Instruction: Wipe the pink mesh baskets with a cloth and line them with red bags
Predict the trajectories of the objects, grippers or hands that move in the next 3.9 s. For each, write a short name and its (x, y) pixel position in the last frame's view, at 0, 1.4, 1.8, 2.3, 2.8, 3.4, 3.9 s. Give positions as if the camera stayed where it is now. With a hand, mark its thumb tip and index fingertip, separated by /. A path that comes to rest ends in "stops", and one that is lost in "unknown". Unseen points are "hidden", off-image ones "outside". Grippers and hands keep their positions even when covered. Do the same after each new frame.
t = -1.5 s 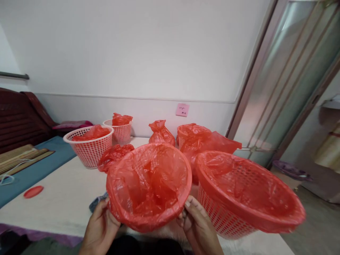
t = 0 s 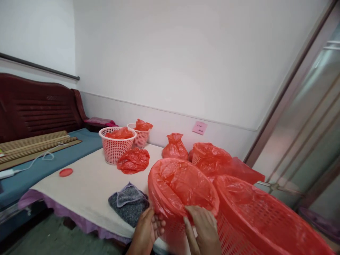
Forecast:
coral mesh basket lined with a red bag: (182, 198) (179, 195) (178, 195) (180, 197) (181, 195) (171, 196) (175, 199)
left hand: (158, 205)/(157, 210) (154, 203)/(156, 189) (151, 182)/(152, 183) (139, 181)/(139, 181) (154, 178)/(152, 183) unknown
right hand: (187, 221)/(184, 208) (164, 208)/(162, 212) (169, 196)/(170, 199) (172, 211)/(169, 213) (171, 211)/(166, 202) (212, 210)/(206, 209) (212, 213)/(208, 219)

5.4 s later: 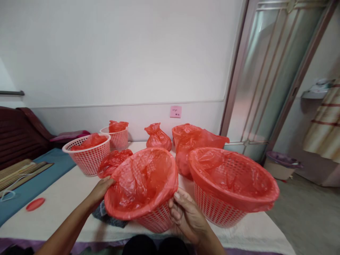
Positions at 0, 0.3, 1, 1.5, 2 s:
coral mesh basket lined with a red bag: (143, 188) (145, 189) (155, 187) (153, 185) (156, 185)
left hand: (119, 179)/(119, 182) (119, 181)/(119, 183) (126, 184)/(125, 186) (127, 180)/(124, 188) (121, 185)/(118, 188)
right hand: (173, 192)/(172, 196) (172, 195)/(171, 199) (175, 219)/(170, 204) (185, 197)/(186, 195) (186, 195)/(185, 194)

